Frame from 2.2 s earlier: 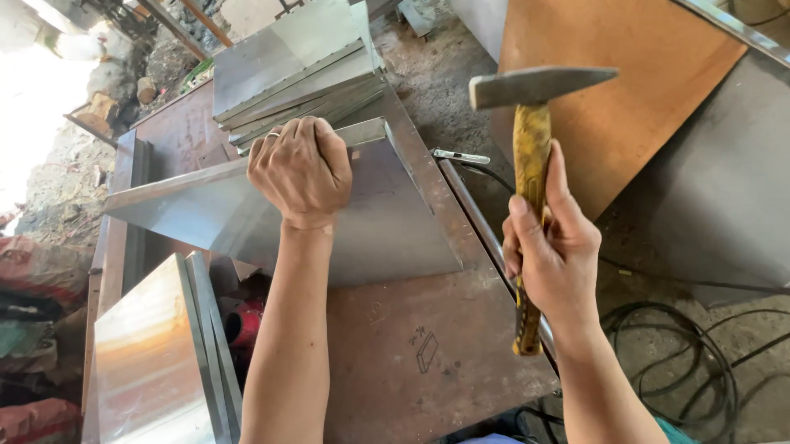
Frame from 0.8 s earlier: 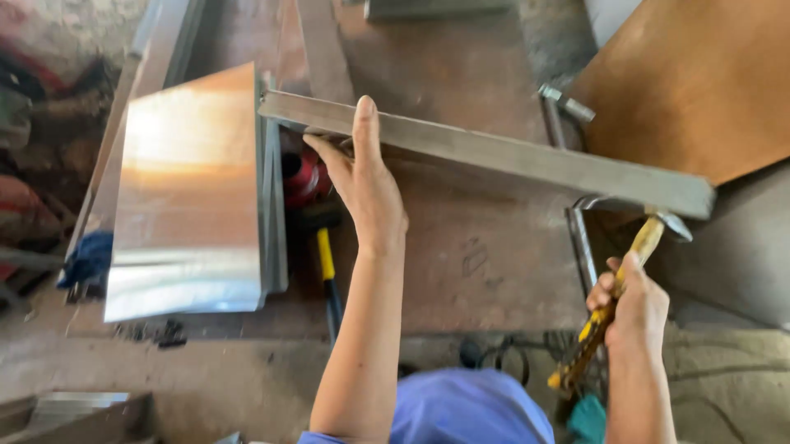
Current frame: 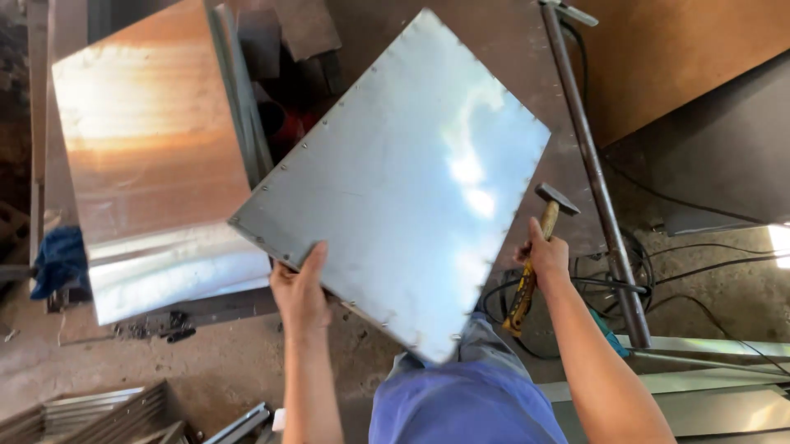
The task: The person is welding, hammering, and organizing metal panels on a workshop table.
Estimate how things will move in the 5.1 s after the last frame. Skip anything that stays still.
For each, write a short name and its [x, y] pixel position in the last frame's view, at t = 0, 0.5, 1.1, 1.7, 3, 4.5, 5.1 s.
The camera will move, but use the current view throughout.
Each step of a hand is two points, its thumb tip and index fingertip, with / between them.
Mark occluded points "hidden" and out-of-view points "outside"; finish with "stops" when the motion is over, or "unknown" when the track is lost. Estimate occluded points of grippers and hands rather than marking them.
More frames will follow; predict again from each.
rectangular steel panel with folded edges: [397, 187] [308, 136] [438, 171] [394, 184] [373, 182] [355, 203] [359, 202]
steel hammer with worn yellow handle: [537, 253] [540, 83] [551, 217] [401, 236] [414, 239] [367, 109] [367, 109]
left hand: [316, 247]/[304, 236] [168, 174]/[149, 148] [280, 105]/[280, 83] [385, 195]/[368, 149] [307, 256]/[296, 259] [299, 290]/[270, 281] [290, 261]/[282, 280]
right hand: [533, 221]/[527, 241] [512, 130]/[537, 117] [601, 236]/[629, 222] [439, 315]/[465, 299] [461, 249]/[475, 250] [406, 174]/[425, 150] [416, 218]/[444, 219]

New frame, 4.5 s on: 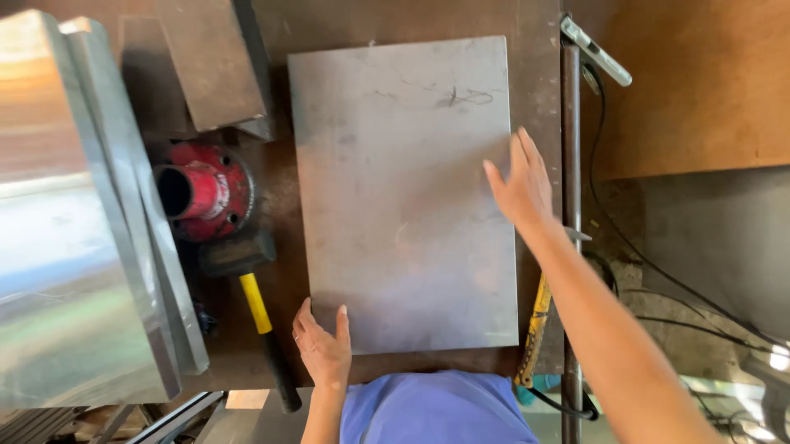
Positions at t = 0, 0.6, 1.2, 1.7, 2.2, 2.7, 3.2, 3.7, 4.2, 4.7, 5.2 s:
rectangular steel panel with folded edges: [407, 197] [412, 195] [498, 161] [496, 163] [403, 151] stops
left hand: [349, 311]/[310, 298] [329, 267]/[313, 281] [393, 221]/[389, 244] [376, 217]/[371, 237] [332, 182]/[316, 190] [357, 32]/outside [371, 66]/[329, 36] [356, 248]/[314, 223] [357, 240]/[316, 215] [357, 243]/[313, 222] [361, 246]/[320, 223]
right hand: [484, 175]/[509, 143] [493, 233]/[519, 230] [597, 159]/[614, 190] [583, 208]/[586, 239] [510, 204]/[538, 194] [488, 246]/[529, 220] [478, 202]/[520, 173] [435, 33]/outside [439, 28]/outside [418, 11]/outside [428, 28]/outside

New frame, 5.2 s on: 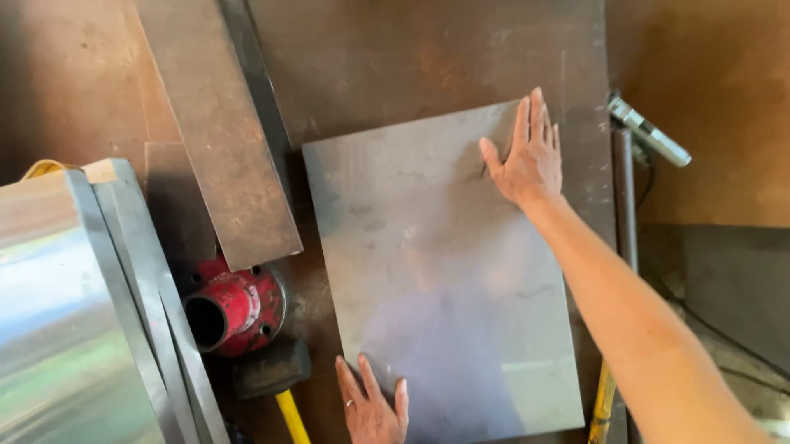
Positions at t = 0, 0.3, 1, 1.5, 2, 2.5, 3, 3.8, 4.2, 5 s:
rectangular steel panel with folded edges: [444, 274] [444, 274] [461, 245] outside outside outside hidden hidden hidden hidden
left hand: [404, 380]/[358, 358] [359, 375]/[323, 367] [354, 336]/[341, 336] outside outside [399, 96]/[391, 88] outside/[560, 418] outside outside outside
right hand: [487, 147]/[533, 100] [546, 258]/[584, 232] [575, 327]/[575, 332] outside outside [451, 114]/[445, 130] [443, 364]/[448, 358] [481, 419]/[490, 406] outside outside

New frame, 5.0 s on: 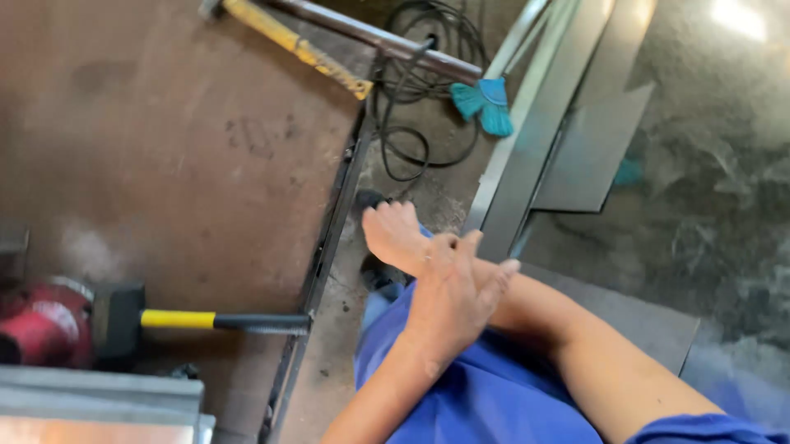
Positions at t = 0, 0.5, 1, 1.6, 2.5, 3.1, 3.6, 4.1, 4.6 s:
teal broom with metal handle: [496, 80] [496, 80] [496, 80] [469, 117] [479, 123] [465, 72] outside [219, 15] [327, 22]
rubber mallet with yellow and black handle: [183, 319] [183, 319] [183, 319] [183, 319] [183, 319] [183, 319] [183, 319] [183, 319] [186, 191]
left hand: [504, 263]/[464, 229] [639, 208]/[608, 192] [483, 174]/[470, 178] [447, 163]/[432, 165] [461, 165]/[458, 169] [466, 66]/[461, 58] outside outside [251, 211]/[221, 221]
right hand: [376, 230]/[378, 228] [500, 207]/[507, 208] [499, 169]/[502, 162] [499, 143]/[502, 145] [510, 182]/[511, 184] [488, 173]/[489, 136] [445, 96]/[455, 76] [306, 52]/[301, 36] outside

